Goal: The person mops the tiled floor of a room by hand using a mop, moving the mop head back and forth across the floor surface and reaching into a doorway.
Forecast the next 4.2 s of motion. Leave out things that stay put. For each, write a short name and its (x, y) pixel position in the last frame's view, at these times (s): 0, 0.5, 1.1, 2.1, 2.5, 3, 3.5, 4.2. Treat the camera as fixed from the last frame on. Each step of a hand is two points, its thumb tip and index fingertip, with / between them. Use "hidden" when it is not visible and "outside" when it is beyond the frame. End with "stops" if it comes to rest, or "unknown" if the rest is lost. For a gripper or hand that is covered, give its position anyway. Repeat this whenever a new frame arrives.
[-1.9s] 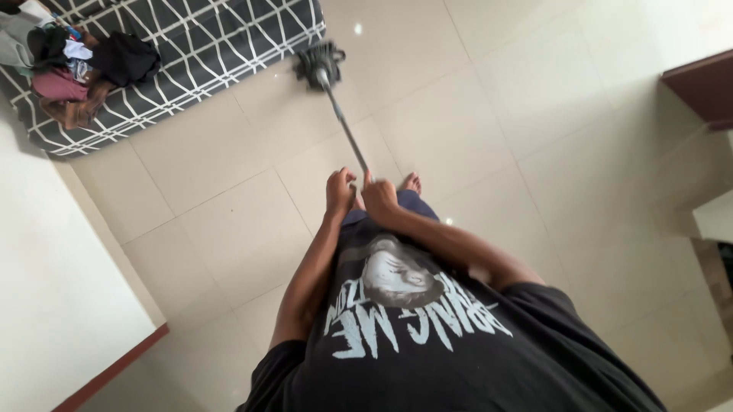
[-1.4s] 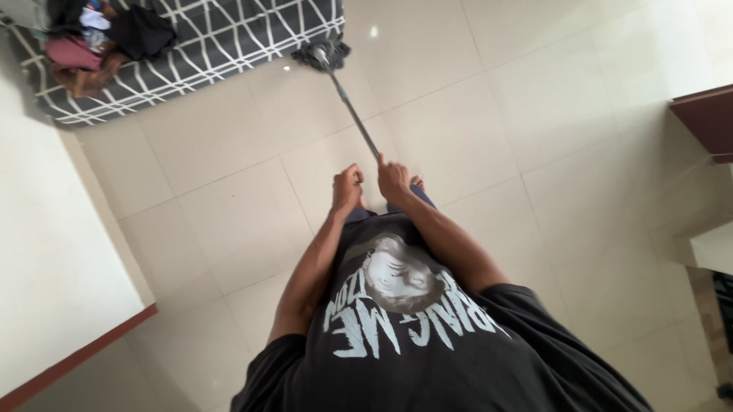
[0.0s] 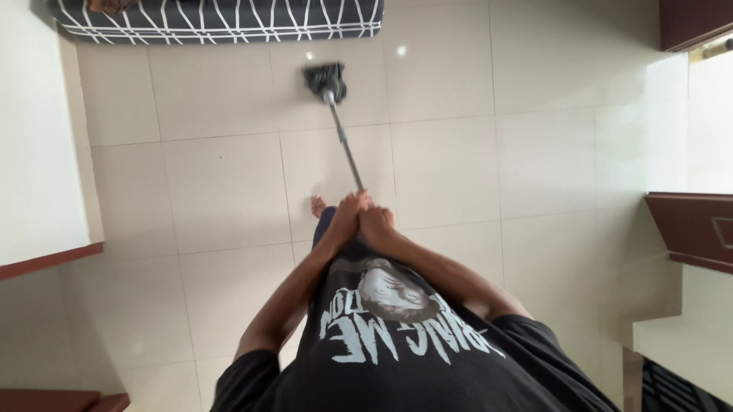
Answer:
grey string mop with metal handle: (338, 124) (299, 101) (266, 77) (258, 129) (275, 129) (263, 123) (224, 92) (198, 82)
left hand: (365, 206)/(374, 201) (327, 177)/(331, 171) (286, 158)/(294, 152) (247, 202)/(255, 194) (254, 206)/(261, 206) (282, 217)/(286, 215) (232, 191)/(236, 186) (186, 160)/(183, 131)
right hand: (364, 225)/(364, 218) (329, 191)/(331, 187) (297, 166)/(300, 163) (282, 207)/(285, 185) (346, 247)/(338, 248) (297, 205)/(302, 199) (261, 166)/(265, 162) (230, 175)/(236, 156)

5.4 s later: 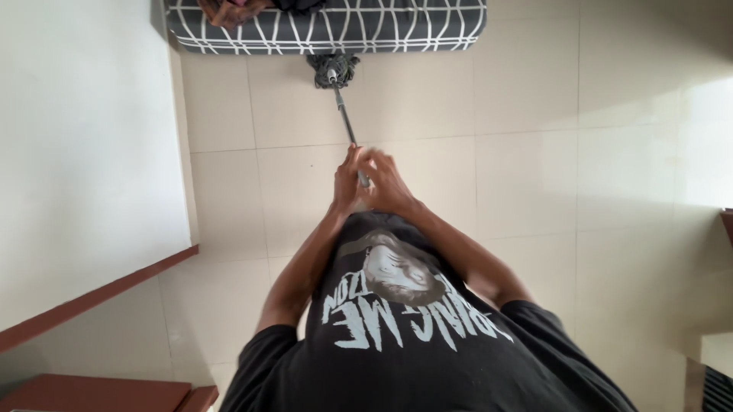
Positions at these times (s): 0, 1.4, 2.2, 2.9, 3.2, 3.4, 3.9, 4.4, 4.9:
grey string mop with metal handle: (340, 103) (326, 116) (288, 99) (275, 92) (274, 114) (280, 106) (279, 114) (270, 99) (266, 90)
left hand: (367, 168)/(362, 146) (359, 180)/(351, 163) (313, 148)/(317, 136) (299, 153)/(299, 129) (298, 170)/(303, 158) (302, 153)/(305, 143) (316, 164)/(319, 149) (311, 158)/(309, 146) (305, 153)/(303, 138)
right hand: (362, 184)/(359, 173) (335, 196)/(353, 200) (284, 147)/(296, 161) (264, 146)/(276, 162) (259, 176)/(270, 187) (264, 160)/(274, 168) (287, 162)/(294, 171) (282, 163)/(290, 170) (277, 158)/(284, 163)

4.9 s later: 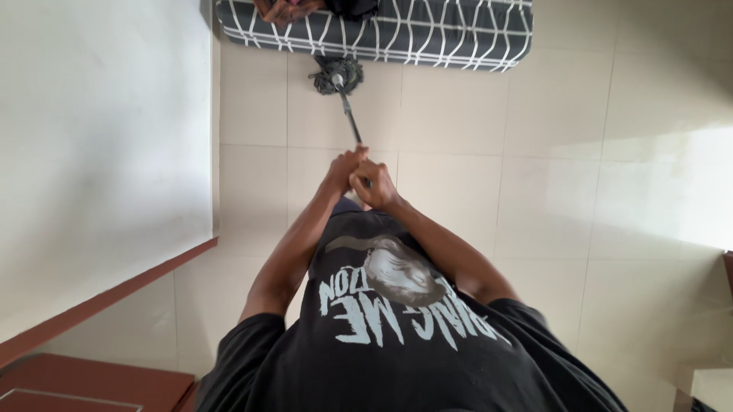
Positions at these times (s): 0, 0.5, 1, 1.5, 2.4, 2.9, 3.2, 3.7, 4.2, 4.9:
grey string mop with metal handle: (346, 105) (357, 98) (367, 101) (385, 112) (399, 116) (387, 107) (378, 119) (369, 134) (363, 135) (342, 134)
left hand: (368, 168)/(366, 152) (372, 154)/(372, 144) (369, 151)/(370, 135) (386, 169)/(389, 149) (416, 169)/(414, 163) (399, 176)/(398, 162) (402, 182)/(400, 171) (389, 187)/(387, 177) (384, 197)/(387, 193) (366, 189)/(365, 179)
right hand: (356, 175)/(360, 180) (359, 171)/(362, 177) (353, 166)/(357, 173) (372, 178)/(375, 180) (408, 172)/(408, 189) (394, 184)/(399, 186) (403, 193)/(409, 186) (381, 210)/(387, 189) (380, 216)/(381, 213) (360, 202)/(365, 190)

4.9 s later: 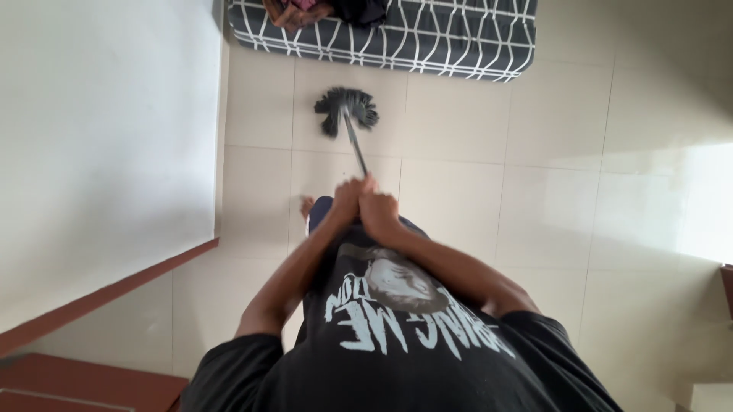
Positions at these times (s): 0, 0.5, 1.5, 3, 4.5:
grey string mop with metal handle: (352, 134) (316, 139) (250, 102) (193, 93) (173, 180)
left hand: (374, 189)/(373, 180) (342, 190)/(341, 184) (277, 168)/(279, 163) (203, 182)/(206, 172) (191, 246)/(195, 255)
right hand: (367, 201)/(372, 189) (335, 201)/(340, 188) (268, 185)/(276, 172) (228, 153)/(228, 136) (203, 261)/(207, 260)

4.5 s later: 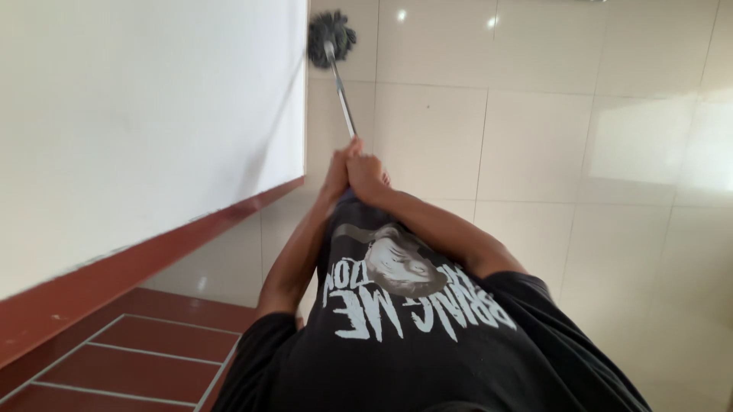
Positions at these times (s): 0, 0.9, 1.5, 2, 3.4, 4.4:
grey string mop with metal handle: (338, 80) (343, 104) (368, 98) (394, 117) (476, 86) (507, 119)
left hand: (357, 148)/(356, 160) (359, 168)/(360, 160) (370, 163)/(372, 161) (401, 171)/(403, 166) (483, 153)/(481, 146) (499, 175)/(501, 172)
right hand: (357, 170)/(358, 170) (352, 180)/(357, 167) (357, 182)/(360, 179) (392, 185)/(396, 172) (459, 170)/(461, 168) (471, 192)/(476, 184)

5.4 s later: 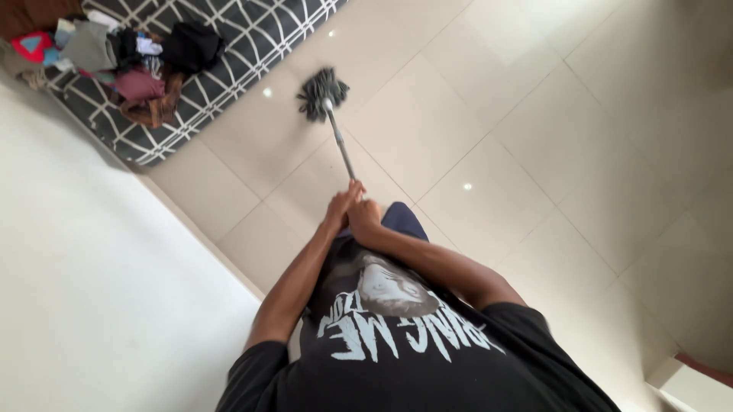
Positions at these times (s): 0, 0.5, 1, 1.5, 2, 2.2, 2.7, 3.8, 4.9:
grey string mop with metal handle: (336, 129) (365, 120) (383, 108) (402, 100) (430, 123) (438, 106) (465, 87) outside outside
left hand: (361, 194)/(361, 189) (381, 169)/(377, 164) (426, 162)/(415, 144) (437, 157)/(425, 141) (487, 186)/(471, 169) (490, 186)/(477, 173) (503, 169)/(489, 150) (589, 4)/outside outside
right hand: (357, 216)/(357, 203) (373, 178)/(374, 164) (421, 185)/(420, 173) (437, 180)/(435, 168) (461, 185)/(456, 165) (481, 172)/(474, 147) (501, 168)/(497, 155) (596, 13)/(599, 4) outside

